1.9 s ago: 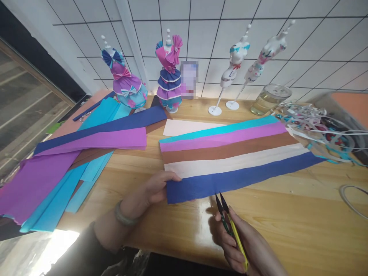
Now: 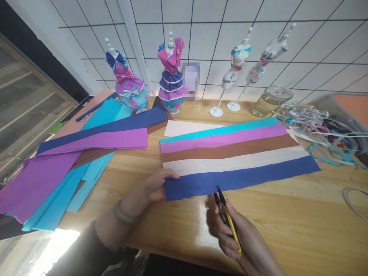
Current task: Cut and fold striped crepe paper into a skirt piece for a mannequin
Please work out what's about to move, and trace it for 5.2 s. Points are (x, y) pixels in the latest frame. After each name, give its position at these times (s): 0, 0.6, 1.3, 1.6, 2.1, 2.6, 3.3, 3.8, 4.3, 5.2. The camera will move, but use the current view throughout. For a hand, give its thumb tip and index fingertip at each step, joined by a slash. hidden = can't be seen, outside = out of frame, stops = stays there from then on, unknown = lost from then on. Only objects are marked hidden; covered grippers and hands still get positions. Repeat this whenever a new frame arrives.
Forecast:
yellow and black thread snips: (228, 219) (227, 217) (224, 214) (226, 218) (220, 215) (221, 210) (222, 211) (224, 217) (231, 225) (225, 224)
left hand: (181, 178)/(193, 177) (180, 178)/(191, 177) (180, 177)/(191, 175) (178, 175)/(186, 177) (179, 175)/(188, 177) (178, 175)/(185, 177) (178, 176)/(186, 175) (178, 175)/(181, 177) (172, 171)/(190, 174) (221, 220)/(216, 214)
right hand: (224, 199)/(215, 213) (224, 199)/(214, 211) (223, 196)/(213, 209) (223, 200)/(212, 213) (222, 200)/(205, 208) (222, 196)/(205, 204) (221, 196)/(207, 204) (223, 199)/(210, 210) (229, 205)/(215, 218) (215, 229)/(211, 217)

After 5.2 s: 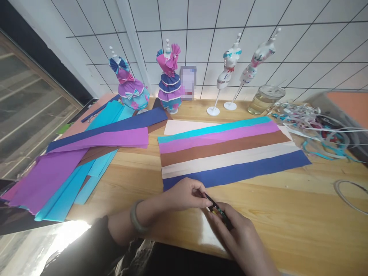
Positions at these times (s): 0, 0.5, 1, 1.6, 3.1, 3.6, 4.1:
yellow and black thread snips: (219, 212) (215, 219) (230, 217) (216, 200) (327, 169) (308, 181) (292, 192)
left hand: (215, 208)/(211, 203) (204, 209)/(199, 204) (198, 194)/(196, 200) (201, 197)/(202, 203) (196, 180)/(192, 195) (192, 172)/(189, 189) (188, 167)/(188, 164)
right hand: (209, 216)/(206, 206) (207, 227)/(209, 230) (225, 215)/(219, 219) (202, 197)/(195, 195) (293, 163)/(296, 175) unknown

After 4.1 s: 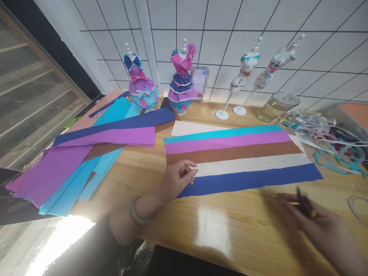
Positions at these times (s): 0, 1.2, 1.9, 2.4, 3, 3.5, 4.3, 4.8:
yellow and black thread snips: (305, 205) (222, 193) (241, 202) (226, 220) (221, 217) (219, 213) (218, 206) (216, 208)
left hand: (198, 171)/(197, 168) (160, 156)/(170, 163) (202, 178)/(213, 184) (202, 177)/(209, 186) (202, 180)/(206, 189) (204, 182)/(208, 194) (206, 185)/(203, 197) (200, 177)/(196, 195)
right hand: (279, 203)/(282, 200) (214, 187)/(207, 184) (222, 195)/(220, 196) (226, 200)/(212, 215) (221, 196)/(207, 208) (220, 192)/(206, 204) (218, 186)/(212, 212) (217, 189)/(201, 196)

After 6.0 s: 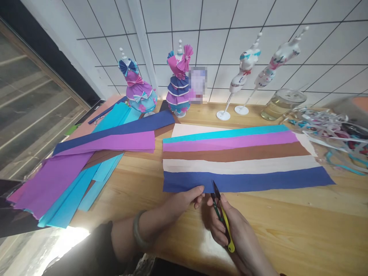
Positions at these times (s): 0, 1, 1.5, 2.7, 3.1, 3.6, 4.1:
striped crepe paper sheet: (238, 156) (238, 156) (231, 155) (214, 152) stops
yellow and black thread snips: (222, 215) (221, 212) (220, 210) (221, 209) (221, 209) (222, 206) (221, 204)
left hand: (203, 185)/(198, 203) (204, 186)/(195, 203) (203, 186)/(194, 202) (204, 189)/(196, 204) (206, 192)/(205, 204) (212, 195)/(220, 222) (213, 195)/(222, 222)
right hand: (221, 195)/(208, 205) (219, 191)/(210, 209) (219, 190)/(211, 211) (217, 186)/(219, 216) (217, 186)/(219, 214) (217, 185)/(215, 208) (216, 182)/(217, 206)

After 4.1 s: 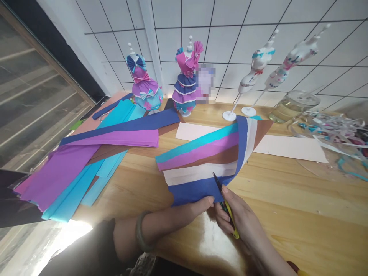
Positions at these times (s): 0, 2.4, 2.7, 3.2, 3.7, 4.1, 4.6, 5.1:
striped crepe paper sheet: (223, 155) (238, 167) stops
yellow and black thread snips: (227, 207) (271, 259) (267, 236) (270, 233) (269, 237) (270, 237) (266, 231) (263, 227)
right hand: (222, 184)/(222, 209) (262, 240)/(261, 270) (271, 236)/(263, 250) (267, 228)/(252, 219) (264, 223)/(259, 243) (258, 218)/(256, 241) (255, 212)/(265, 248) (252, 211)/(262, 243)

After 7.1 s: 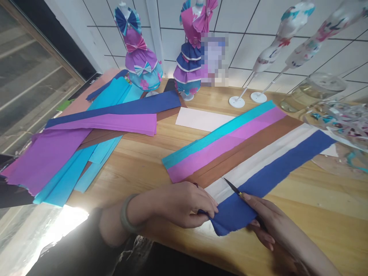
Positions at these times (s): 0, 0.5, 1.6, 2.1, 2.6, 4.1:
yellow and black thread snips: (248, 205) (248, 205) (239, 193) (237, 191) stops
right hand: (240, 193)/(251, 219) (241, 194)/(248, 217) (237, 190)/(243, 213) (234, 189)/(237, 210) (231, 188)/(237, 208) (231, 188)/(235, 208)

